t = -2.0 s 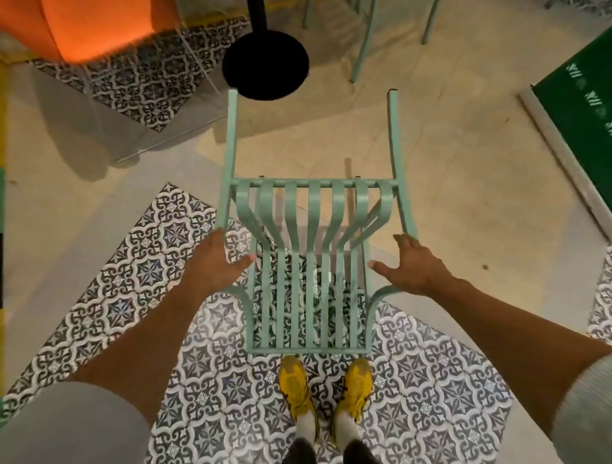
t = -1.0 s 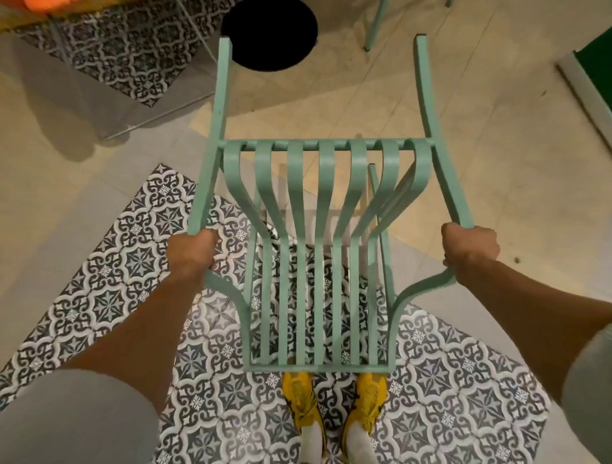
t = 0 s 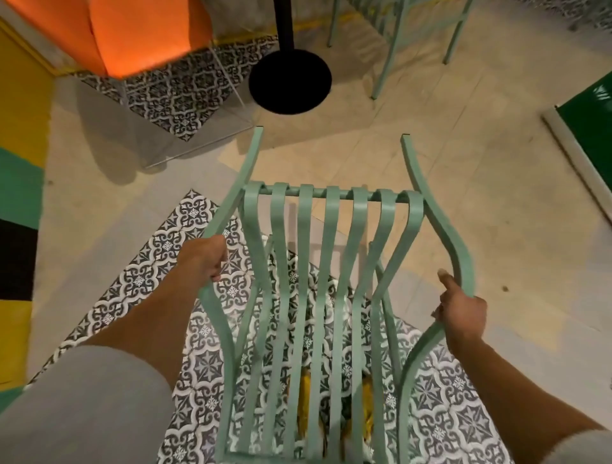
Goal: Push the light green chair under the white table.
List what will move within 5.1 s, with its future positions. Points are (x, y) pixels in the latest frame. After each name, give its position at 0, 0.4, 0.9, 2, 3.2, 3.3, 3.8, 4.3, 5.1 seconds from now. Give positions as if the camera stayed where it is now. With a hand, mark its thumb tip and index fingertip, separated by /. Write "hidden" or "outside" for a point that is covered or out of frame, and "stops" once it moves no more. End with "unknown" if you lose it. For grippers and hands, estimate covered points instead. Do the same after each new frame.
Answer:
light green slatted chair: (320, 297) (320, 290) (325, 294) (323, 304) (326, 309) (326, 309) (328, 319) (338, 360) (325, 319)
left hand: (220, 256)/(222, 258) (223, 244)/(218, 254) (225, 274)/(228, 289) (215, 221)/(213, 224) (230, 297)/(223, 318) (232, 288)/(222, 308) (243, 323)/(236, 310) outside/(293, 419) (274, 415)/(277, 399)
right hand: (439, 276)/(436, 299) (441, 267)/(444, 281) (444, 258)/(448, 269) (421, 311)/(429, 327) (424, 266)/(435, 289) (425, 263)/(436, 283) (423, 305)/(425, 301) outside/(421, 451) (419, 412)/(418, 396)

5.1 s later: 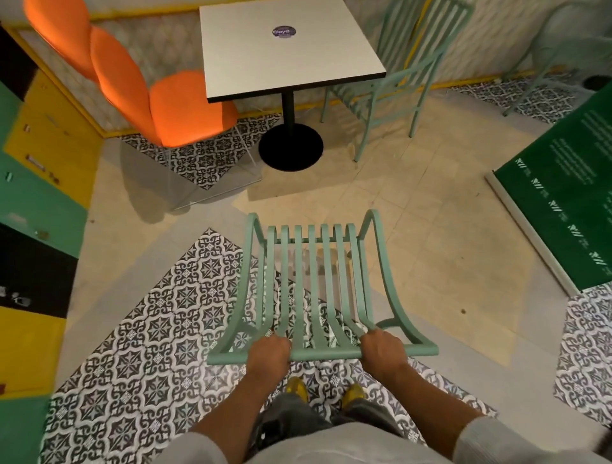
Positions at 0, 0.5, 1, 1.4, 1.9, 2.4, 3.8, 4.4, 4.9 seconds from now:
light green slatted chair: (314, 298) (317, 282) (323, 248) (322, 227) (315, 201) (312, 180) (308, 166) (307, 157) (308, 134)
left hand: (283, 353)/(285, 347) (293, 328)/(288, 320) (313, 272)/(307, 266) (313, 236)/(304, 232) (302, 196)/(299, 192) (303, 160)/(297, 163) (297, 144)/(291, 144) (309, 125)/(290, 127) (358, 92)/(339, 94)
right hand: (367, 349)/(367, 343) (365, 319)/(370, 311) (373, 260)/(378, 254) (374, 223)/(374, 220) (359, 181)/(361, 180) (353, 153)/(355, 151) (341, 135)/(347, 133) (331, 116)/(343, 122) (378, 95)/(391, 99)

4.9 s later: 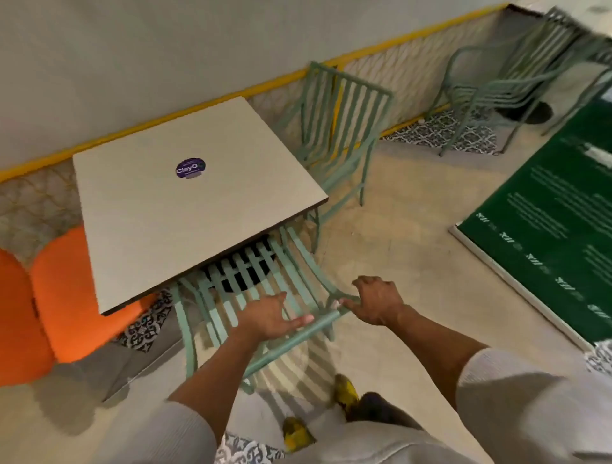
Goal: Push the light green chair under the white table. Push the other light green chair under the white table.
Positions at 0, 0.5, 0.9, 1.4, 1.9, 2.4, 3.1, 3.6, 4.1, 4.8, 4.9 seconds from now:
light green slatted chair: (330, 144) (330, 144) (330, 144) (330, 144) (330, 144) (330, 144) (323, 140) (322, 149) (319, 151) (306, 159) (304, 161)
left hand: (316, 317)/(286, 290) (416, 273)/(373, 245) (463, 223)/(414, 213) (436, 154)/(399, 158) (417, 109)/(390, 112) (393, 80)/(371, 104) (372, 75)/(361, 94) (373, 88)/(364, 92) (373, 92)/(366, 97) (356, 99)/(352, 104) (354, 101)/(351, 105)
right hand: (341, 297)/(356, 282) (444, 272)/(459, 254) (493, 230)/(497, 216) (466, 161)/(468, 152) (426, 107)/(424, 103) (392, 67)/(379, 64) (350, 59)/(337, 62) (340, 72)/(335, 80) (350, 74)/(345, 79) (332, 77)/(327, 84) (330, 78)/(326, 85)

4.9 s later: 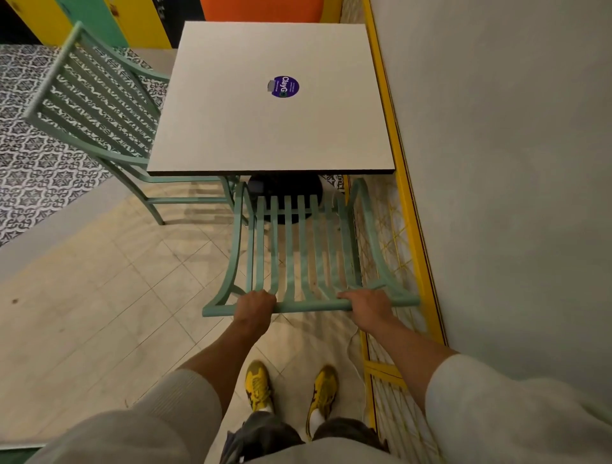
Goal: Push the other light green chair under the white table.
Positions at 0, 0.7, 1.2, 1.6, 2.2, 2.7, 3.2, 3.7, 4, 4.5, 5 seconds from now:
light green slatted chair: (120, 132) (120, 132) (120, 132) (120, 132) (120, 132) (120, 132) (120, 132) (120, 132) (133, 115) (151, 128) (161, 134)
light green slatted chair: (306, 258) (303, 245) (297, 240) (298, 273) stops
left hand: (267, 306)/(268, 299) (265, 289)/(264, 282) (280, 292)/(261, 268) (198, 295)/(172, 279) (9, 258)/outside outside outside outside/(22, 20) (37, 51)/(64, 43) (73, 42)/(87, 48) (80, 44)/(92, 48)
right hand: (348, 302)/(339, 288) (342, 287)/(338, 277) (311, 283)/(329, 261) (236, 285)/(254, 258) (50, 233)/(82, 201) (11, 147)/(49, 133) outside/(26, 72) (3, 64)/(36, 81) (17, 80)/(41, 99) (43, 88)/(59, 98) (55, 89)/(75, 88)

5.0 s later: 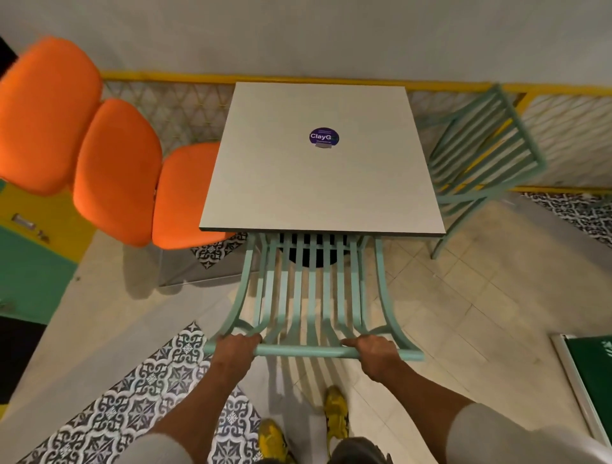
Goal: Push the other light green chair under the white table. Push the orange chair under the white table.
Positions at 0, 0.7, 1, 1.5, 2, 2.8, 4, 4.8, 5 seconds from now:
light green slatted chair: (311, 304) (309, 302) (158, 185) stops
orange padded chair: (129, 177) (129, 177) (129, 177) (129, 177) (129, 177) (129, 177) (127, 122) (113, 90) (113, 85)
left hand: (256, 347)/(257, 334) (285, 347)/(274, 308) (194, 321)/(171, 283) outside outside outside/(16, 57) (53, 50)/(80, 48) (48, 37)/(74, 31) (59, 39)/(90, 38)
right hand: (363, 350)/(345, 334) (308, 343)/(322, 312) (221, 294)/(234, 261) outside outside outside/(12, 89) (16, 66)/(42, 86) (36, 61)/(46, 82) (42, 59)/(45, 78)

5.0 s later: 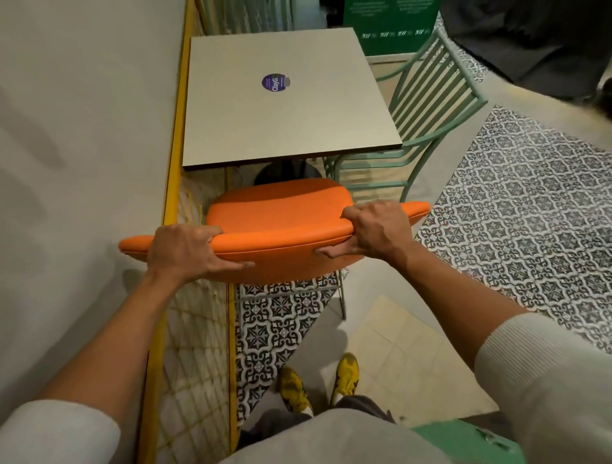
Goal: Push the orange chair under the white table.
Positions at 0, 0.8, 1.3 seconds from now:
orange padded chair: (277, 232) (277, 229) (286, 220)
left hand: (252, 263)/(215, 246) (254, 263)/(222, 245) (278, 219)/(253, 203)
right hand: (321, 249)/(356, 226) (319, 247)/(351, 227) (309, 211)/(317, 200)

